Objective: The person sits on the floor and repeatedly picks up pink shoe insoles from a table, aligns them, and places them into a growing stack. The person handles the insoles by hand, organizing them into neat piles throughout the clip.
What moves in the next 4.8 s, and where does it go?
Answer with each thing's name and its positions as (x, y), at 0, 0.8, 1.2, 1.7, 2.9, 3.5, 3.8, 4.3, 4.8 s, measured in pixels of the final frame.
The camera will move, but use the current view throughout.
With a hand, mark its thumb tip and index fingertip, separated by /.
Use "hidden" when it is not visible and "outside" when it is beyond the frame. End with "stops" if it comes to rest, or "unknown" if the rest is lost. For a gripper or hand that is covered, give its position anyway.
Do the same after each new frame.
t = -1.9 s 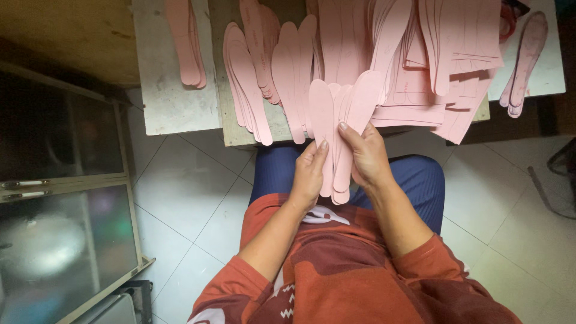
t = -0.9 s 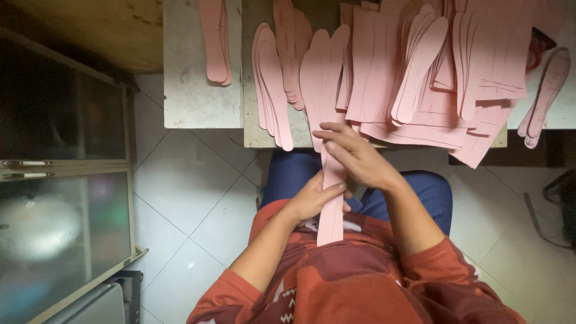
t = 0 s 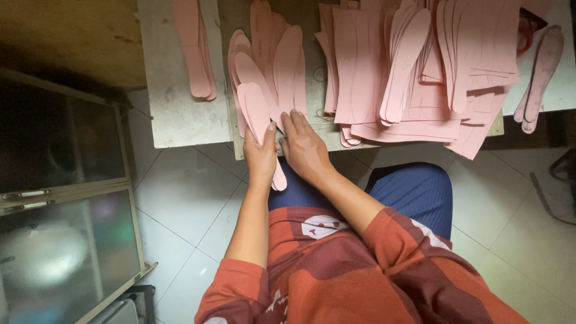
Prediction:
small stack of pink insoles: (262, 131) (286, 122) (399, 68) (379, 66) hidden hidden hidden hidden hidden
thick stack of pink insoles: (402, 65) (402, 65) (402, 65) (388, 67) (382, 48) (359, 61) (349, 68) outside (414, 14)
yellow rubber band: (323, 114) (326, 137) (408, 83) (388, 82) hidden hidden hidden outside outside
fanned pile of pink insoles: (288, 76) (301, 77) stops
left hand: (273, 124)/(269, 122) (286, 116)/(293, 111) (410, 66)/(391, 50) (392, 70)/(351, 65) (376, 69)/(346, 36) (360, 101)/(349, 38) (350, 106)/(350, 46) (416, 52)/outside (394, 74)/(369, 29)
right hand: (282, 138)/(283, 111) (334, 136)/(323, 130) (405, 91)/(412, 79) (383, 85)/(388, 75) (411, 74)/(411, 62) (423, 28)/(406, 14) (395, 41)/(381, 32) outside outside

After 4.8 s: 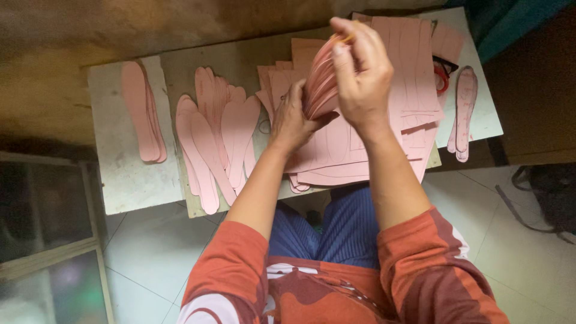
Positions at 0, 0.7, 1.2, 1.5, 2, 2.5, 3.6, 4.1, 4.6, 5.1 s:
thick stack of pink insoles: (324, 79) (311, 119) (315, 129) (325, 163) (308, 183) (297, 127) (272, 156) (269, 144) (269, 163) (256, 175)
yellow rubber band: (346, 39) hidden hidden hidden hidden (293, 179) (322, 207) (315, 200) (314, 181) (305, 198)
left hand: (337, 117)/(309, 80) (321, 138)/(300, 98) (315, 143)/(303, 108) (302, 153)/(324, 131) (296, 186)/(299, 169) (301, 155)/(271, 134) (265, 145)/(282, 137) (286, 166)/(285, 147) (297, 175)/(292, 158) (290, 164)/(282, 153)
right hand: (340, 50)/(339, 28) (319, 130)/(317, 126) (356, 128)/(371, 114) (342, 167)/(355, 125) (326, 200)/(330, 147) (308, 201)/(312, 202) (351, 237)/(356, 236) (370, 236)/(359, 200) (323, 188)/(333, 157) (316, 223)/(314, 220)

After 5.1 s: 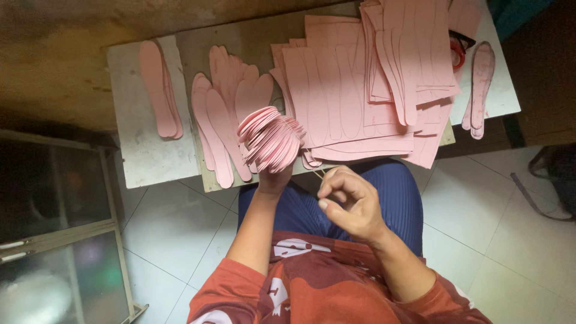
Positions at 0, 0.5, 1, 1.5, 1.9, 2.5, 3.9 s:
thick stack of pink insoles: (272, 140) (277, 157) (265, 139) (299, 147) (301, 145) (355, 106) (338, 96)
yellow rubber band: (317, 173) (319, 161) (317, 161) (311, 156) (304, 146) (363, 94) (335, 87)
left hand: (301, 143)/(294, 132) (310, 159)/(296, 135) (262, 152)/(270, 135) (274, 140)/(312, 134) (273, 134)/(310, 125) (264, 132)/(297, 129) (349, 137)/(313, 105)
right hand: (327, 197)/(326, 194) (335, 164)/(347, 137) (304, 178)/(338, 132) (315, 162)/(323, 137) (319, 157)/(325, 132) (384, 82)/(379, 75) (338, 74)/(366, 41)

